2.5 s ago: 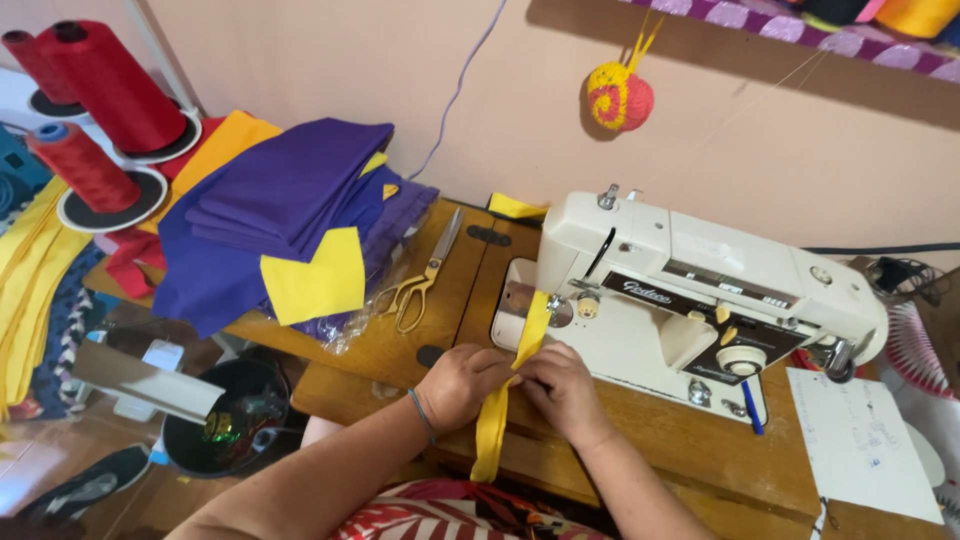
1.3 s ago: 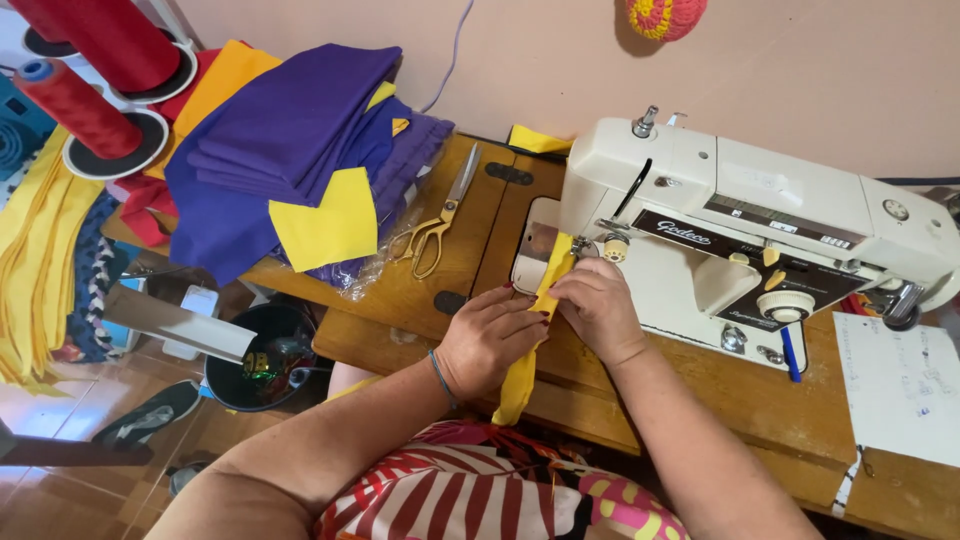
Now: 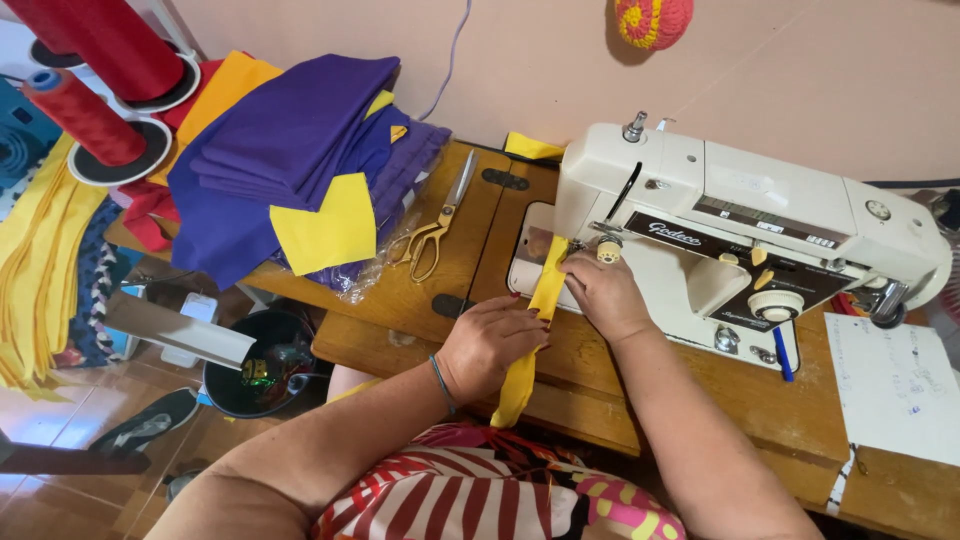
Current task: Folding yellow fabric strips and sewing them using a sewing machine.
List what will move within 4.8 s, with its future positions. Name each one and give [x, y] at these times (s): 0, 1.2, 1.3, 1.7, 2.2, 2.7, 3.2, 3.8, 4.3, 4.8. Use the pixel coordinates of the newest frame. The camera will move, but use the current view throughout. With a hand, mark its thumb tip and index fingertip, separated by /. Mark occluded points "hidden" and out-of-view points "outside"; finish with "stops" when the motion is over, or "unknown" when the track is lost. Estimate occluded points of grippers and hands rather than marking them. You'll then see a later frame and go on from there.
long yellow fabric strip: [546, 297] [543, 317] [544, 319] [545, 332] [546, 338] [543, 325] [543, 320] [545, 314] [547, 303] [549, 291]
left hand: [542, 347]/[546, 337] [546, 367]/[549, 355] [547, 375]/[547, 363] [548, 325]/[562, 306] [572, 330]/[571, 282] [555, 359]/[562, 292] [556, 353]/[563, 289] [561, 338]/[564, 277] [562, 327]/[557, 257] [562, 312]/[559, 245]
right hand: [564, 275]/[560, 269] [547, 341]/[541, 335] [544, 352]/[538, 345] [541, 377]/[533, 366] [542, 376]/[535, 367] [572, 382]/[568, 363] [632, 362]/[632, 344] stops

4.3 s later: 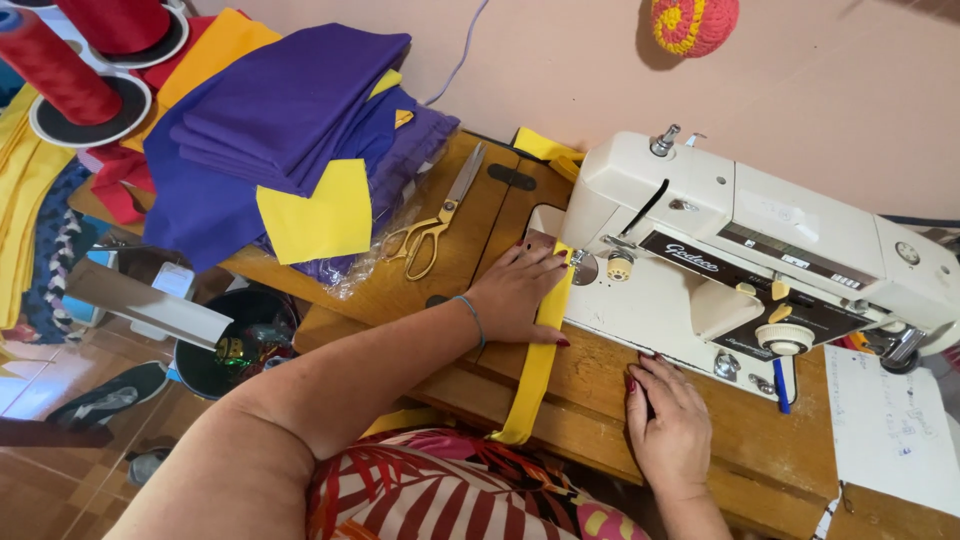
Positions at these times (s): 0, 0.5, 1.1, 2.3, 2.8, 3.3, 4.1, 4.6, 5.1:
long yellow fabric strip: [550, 315] [553, 303] [547, 324] [551, 316] [558, 310] [549, 337] [549, 337] [533, 330] [543, 325]
left hand: [565, 342]/[565, 267] [566, 327]/[568, 255] [569, 314]/[570, 245] [580, 287]/[590, 231] [585, 293]/[595, 235] [540, 322]/[515, 339] [509, 393]/[517, 355] [530, 415]/[515, 358] [527, 403]/[524, 387]
right hand: [634, 385]/[633, 369] [633, 387]/[633, 370] [634, 386]/[633, 370] [636, 389]/[635, 372] [636, 394]/[635, 379] outside [579, 395]/[578, 372] [529, 363]/[522, 341] [621, 316]/[618, 305]

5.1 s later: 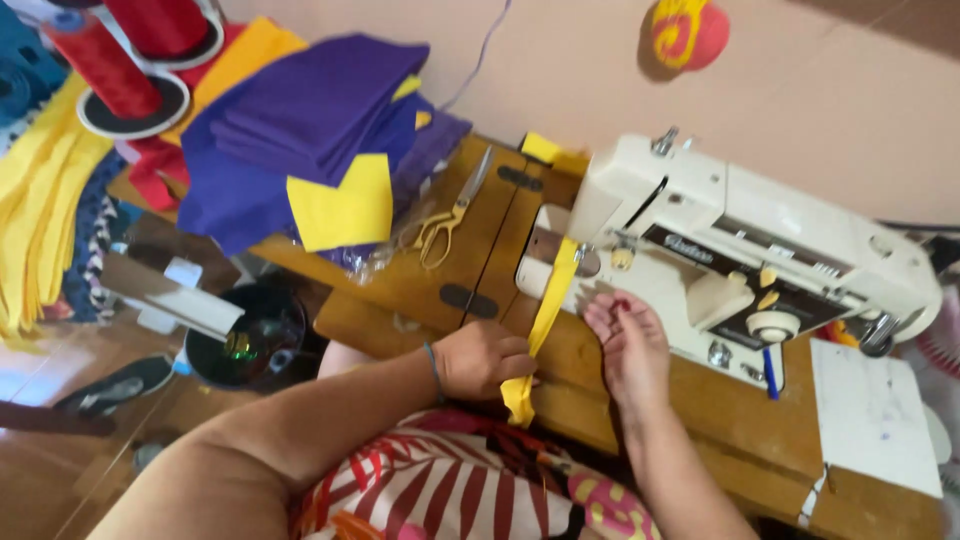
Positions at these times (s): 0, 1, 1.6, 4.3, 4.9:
right hand: [620, 307]/[616, 298] [575, 321]/[575, 312] [567, 325]/[562, 319] [600, 399]/[607, 403] [589, 366]/[587, 345]

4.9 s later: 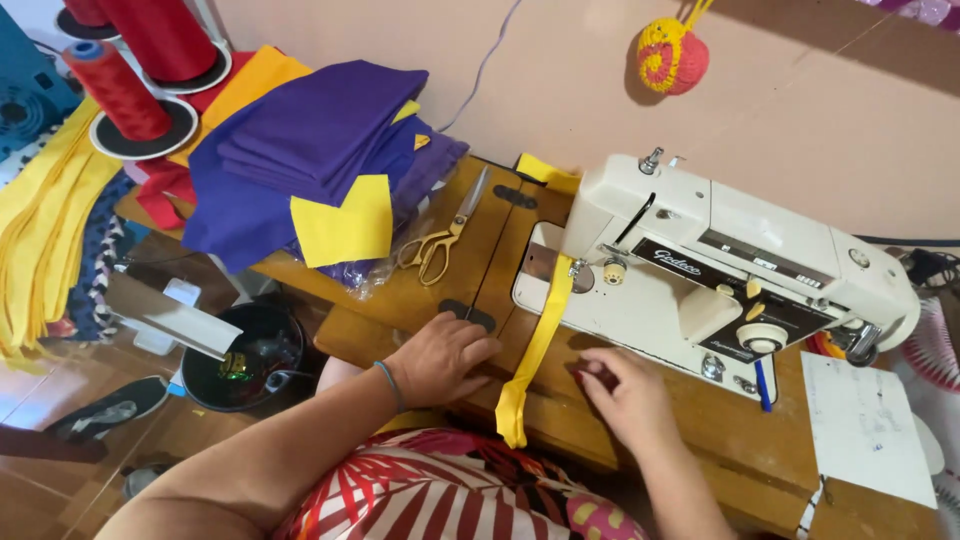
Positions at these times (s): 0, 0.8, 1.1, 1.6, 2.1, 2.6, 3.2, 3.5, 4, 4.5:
long yellow fabric strip: [547, 324] [545, 326] [537, 336] [522, 366] [531, 370] [530, 370] [528, 372] [526, 364] stops
left hand: [491, 378]/[497, 348] [545, 382]/[533, 351] [521, 488]/[545, 397] [541, 393]/[549, 337] [542, 366]/[540, 359] [544, 369]/[541, 357] [544, 366]/[547, 359] [544, 358]/[545, 351] [532, 359]/[540, 346] [541, 357]/[543, 339]
right hand: [583, 377]/[580, 357] [531, 362]/[533, 357] [526, 367]/[524, 363] [532, 361]/[523, 352] [543, 361]/[547, 361] [537, 362]/[535, 353] [540, 358]/[545, 360] [540, 358]/[534, 345] stops

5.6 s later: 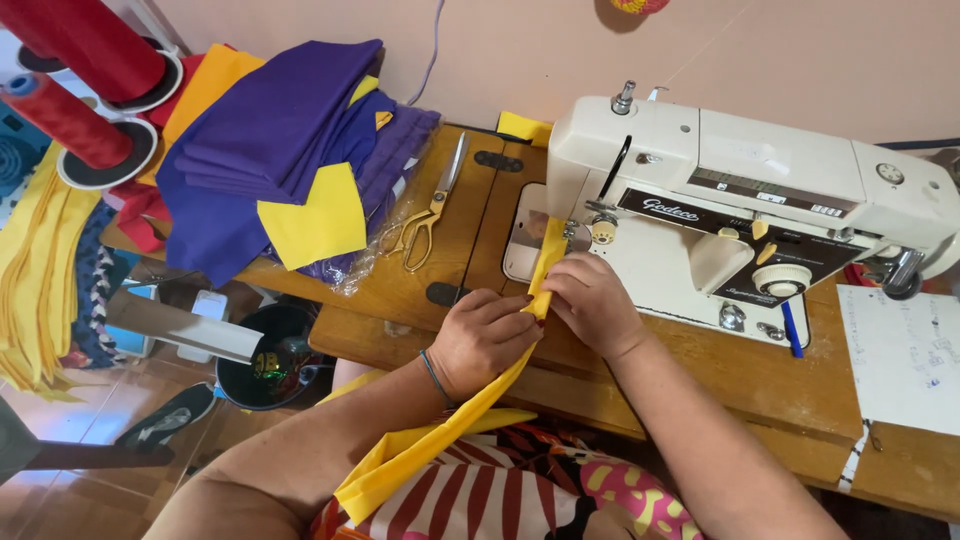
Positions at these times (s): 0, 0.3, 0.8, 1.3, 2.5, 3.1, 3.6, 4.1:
long yellow fabric strip: [537, 307] [536, 303] [537, 302] [539, 296] [538, 305] [530, 335] [523, 355] [527, 325]
left hand: [542, 340]/[540, 333] [540, 334]/[540, 326] [530, 334]/[534, 331] [537, 332]/[535, 324] [542, 343]/[543, 334] [540, 283]/[552, 271] [547, 336]/[558, 273] [543, 347]/[548, 273]
right hand: [542, 290]/[540, 283] [542, 293]/[539, 291] [540, 301]/[541, 295] [549, 294]/[546, 290] [554, 289]/[548, 287] [536, 356]/[530, 350] [532, 375]/[528, 367] [610, 333]/[611, 297]

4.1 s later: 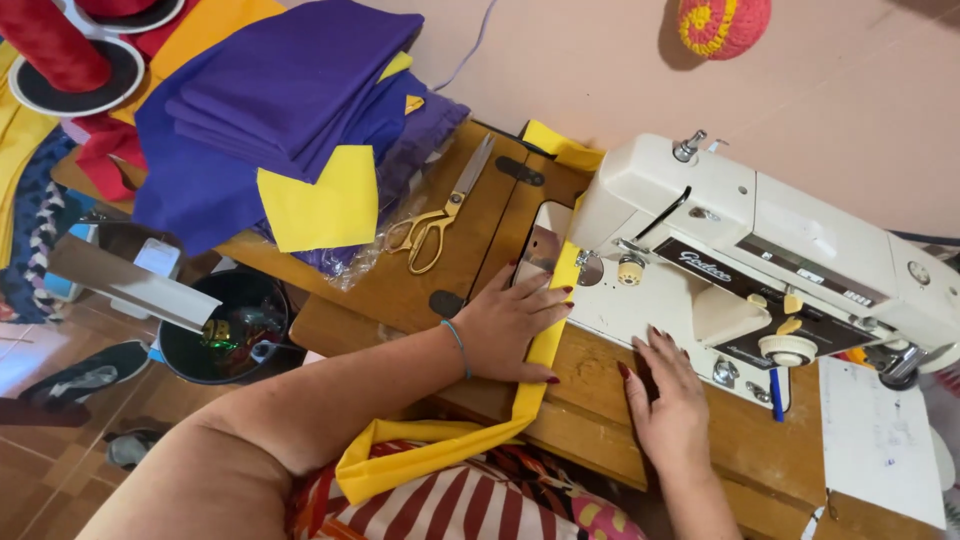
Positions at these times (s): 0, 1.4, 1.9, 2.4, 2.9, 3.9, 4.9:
long yellow fabric strip: [540, 354] [538, 355] [542, 344] [541, 331] [544, 325] [552, 310] [553, 317]
left hand: [555, 380]/[569, 303] [564, 343]/[568, 269] [565, 328]/[570, 257] [568, 315]/[574, 245] [574, 305]/[577, 243] [588, 290]/[595, 225] [586, 308]/[591, 245]

